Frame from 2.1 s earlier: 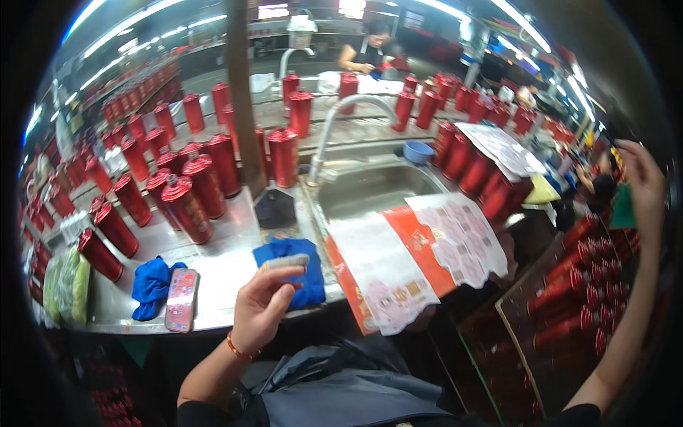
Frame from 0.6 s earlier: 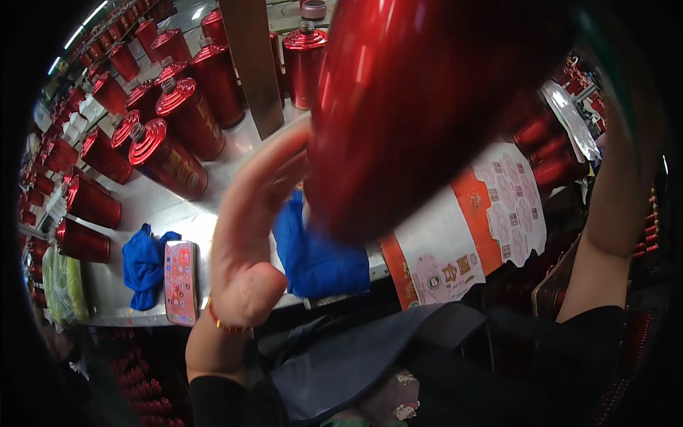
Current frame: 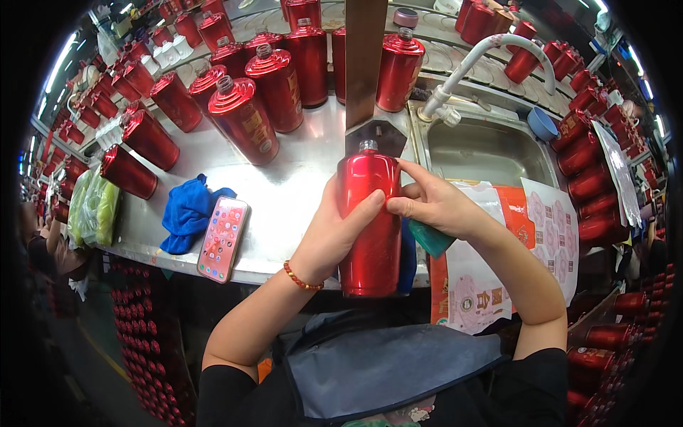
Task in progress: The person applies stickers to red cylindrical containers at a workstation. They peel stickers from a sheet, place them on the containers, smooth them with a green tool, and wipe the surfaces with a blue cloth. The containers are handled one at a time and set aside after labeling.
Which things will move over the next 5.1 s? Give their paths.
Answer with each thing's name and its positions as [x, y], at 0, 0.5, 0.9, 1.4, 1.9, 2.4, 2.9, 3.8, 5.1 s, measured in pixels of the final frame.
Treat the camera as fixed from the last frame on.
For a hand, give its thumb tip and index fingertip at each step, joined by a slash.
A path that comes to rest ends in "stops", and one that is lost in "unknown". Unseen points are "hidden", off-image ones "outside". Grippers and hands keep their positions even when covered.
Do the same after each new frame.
red cylindrical bottle: [369, 221] [382, 201] [375, 199] [372, 199] [377, 198] [380, 198] [381, 199] [376, 197] [381, 200]
green squeegee: [430, 237] [458, 216] [522, 308] [509, 326] [510, 332] [516, 324] [512, 324] [531, 160] [453, 200]
gold-lettered sticker: [478, 300] [478, 300] [475, 302] [471, 303] [473, 301] [478, 300] [477, 300] [494, 160] [394, 208]
left hand: [381, 193]/[367, 172] [394, 181]/[360, 149] [372, 208]/[344, 165] [364, 200]/[346, 164] [372, 197]/[352, 162] [380, 198]/[354, 161] [381, 199]/[355, 160] [372, 203]/[349, 164] [381, 216]/[357, 163]
right hand: [386, 204]/[388, 164] [430, 186]/[430, 150] [503, 285]/[511, 274] [500, 295]/[510, 293] [505, 300]/[517, 292] [508, 294]/[515, 291] [507, 294]/[508, 296] [516, 143]/[511, 142] [412, 163]/[406, 160]

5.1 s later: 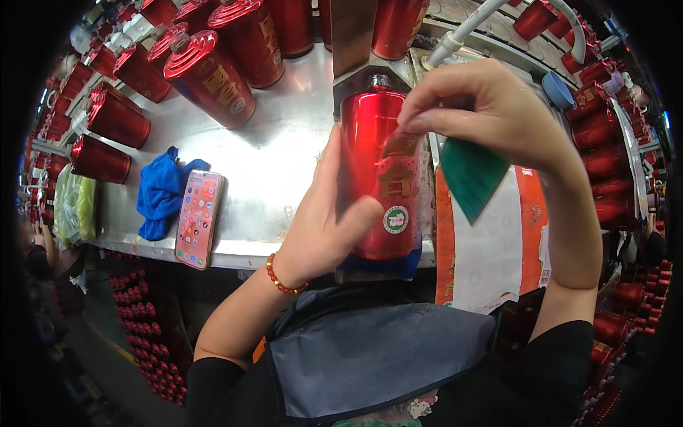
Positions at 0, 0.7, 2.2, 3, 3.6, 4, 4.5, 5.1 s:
green squeegee: [472, 176] [447, 164] [449, 250] [443, 255] [438, 261] [443, 256] [433, 259] [437, 252]
gold-lettered sticker: [396, 184] [389, 169] [384, 163] [378, 164] [378, 163] [383, 167] [382, 170] [377, 169]
left hand: [379, 195]/[347, 122] [392, 215]/[337, 134] [343, 197]/[337, 158] [350, 193]/[349, 153] unknown
right hand: [420, 125]/[412, 120] [398, 114]/[394, 109] [411, 207]/[400, 173] [410, 210]/[398, 181] [401, 217]/[397, 176] [406, 214]/[400, 173] [398, 214]/[396, 171] [403, 204]/[394, 168]

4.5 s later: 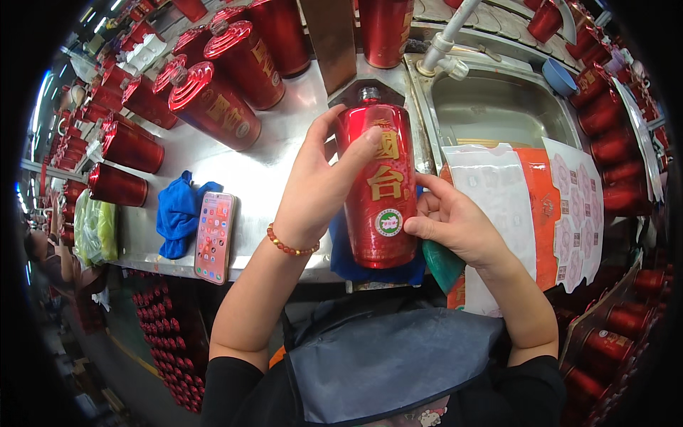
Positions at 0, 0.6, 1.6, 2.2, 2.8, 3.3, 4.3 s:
red cylindrical bottle: [377, 181] [379, 182] [382, 186] [369, 195] [370, 189] [367, 187] [365, 177]
green squeegee: [442, 264] [445, 257] [430, 204] [460, 186] [405, 260] [387, 276] [407, 125]
gold-lettered sticker: [384, 179] [382, 179] [385, 179] [384, 179] [408, 183] [406, 184] [384, 181]
left hand: [373, 131]/[346, 112] [358, 133]/[347, 116] [378, 201]/[357, 147] [388, 266]/[337, 156] [404, 243]/[345, 154] [399, 247]/[350, 163] [394, 259]/[350, 171]
right hand: [402, 222]/[401, 178] [405, 211]/[399, 176] [439, 200]/[434, 174] [457, 208]/[456, 181] [429, 272]/[407, 253] [421, 276]/[385, 262] [417, 119]/[410, 99]

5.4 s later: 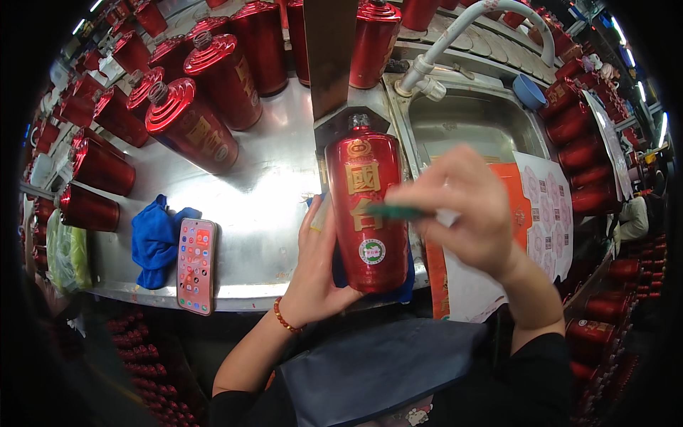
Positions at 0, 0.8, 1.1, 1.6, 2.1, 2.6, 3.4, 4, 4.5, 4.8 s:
green squeegee: [393, 211] [354, 261] [469, 269] [514, 228] [504, 220] [489, 227] [382, 311] [411, 243] [438, 228] [451, 219]
crumpled blue cloth: [157, 239] [162, 224] [148, 212] [395, 173] [393, 153] [392, 329] [223, 216] stops
gold-lettered sticker: [366, 210] [365, 210] [365, 210] [365, 210] [365, 210] [365, 210] [369, 213] [382, 213] [377, 211] [372, 210]
left hand: [374, 284]/[343, 200] [151, 228]/[143, 211] [139, 225]/[127, 210] [403, 215]/[389, 148] [399, 204]/[365, 132] [362, 344]/[352, 304] [385, 274]/[334, 193] [385, 270]/[347, 197] [370, 274]/[328, 198] [366, 276]/[326, 199]
right hand: [414, 206]/[398, 188] [388, 267]/[382, 259] [460, 283]/[459, 267] [507, 236]/[514, 221] [500, 228]/[503, 212] [482, 235]/[485, 214] [418, 298]/[395, 292] [423, 270]/[399, 261] [431, 240]/[432, 223] [437, 234]/[440, 214]

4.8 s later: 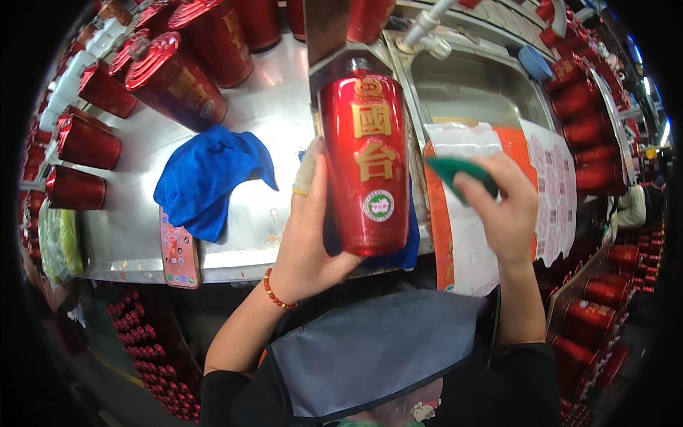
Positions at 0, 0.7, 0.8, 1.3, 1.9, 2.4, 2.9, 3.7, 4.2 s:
red cylindrical bottle: [365, 160] [369, 159] [369, 158] [368, 157] [368, 157] [374, 161] stops
green squeegee: [461, 176] [401, 110] [405, 71] [399, 81] [436, 57] [404, 245] [562, 181] [558, 188] [548, 264]
left hand: [367, 239]/[322, 150] [375, 241]/[331, 150] [375, 242]/[331, 151] [378, 246]/[333, 155] [372, 244]/[326, 155] [377, 245]/[319, 142] [356, 243]/[305, 153] [366, 243]/[296, 158] [363, 243]/[291, 156]
right hand: [446, 192]/[450, 170] [413, 99]/[404, 73] [409, 107]/[398, 80] [401, 92]/[395, 69] [429, 66]/[429, 51] [407, 236]/[401, 223] [571, 170]/[561, 157] [558, 166]/[564, 177] [559, 235]/[566, 244]

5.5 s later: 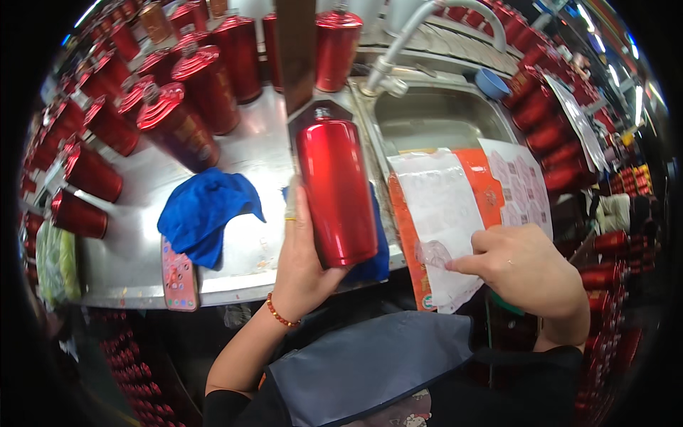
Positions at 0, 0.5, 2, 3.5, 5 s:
green squeegee: [506, 303] hidden [451, 233] [462, 121] [419, 227]
pink translucent sticker: [434, 254] hidden [365, 220] [428, 110] [348, 180]
left hand: [352, 254]/[301, 183] [349, 255]/[304, 181] [360, 248]/[352, 214] [353, 253]/[300, 179] [342, 208]/[305, 164]
right hand: [486, 268]/[468, 264] [423, 217]/[424, 214] [384, 205]/[383, 192] [435, 103]/[434, 103] [373, 181]/[372, 152]

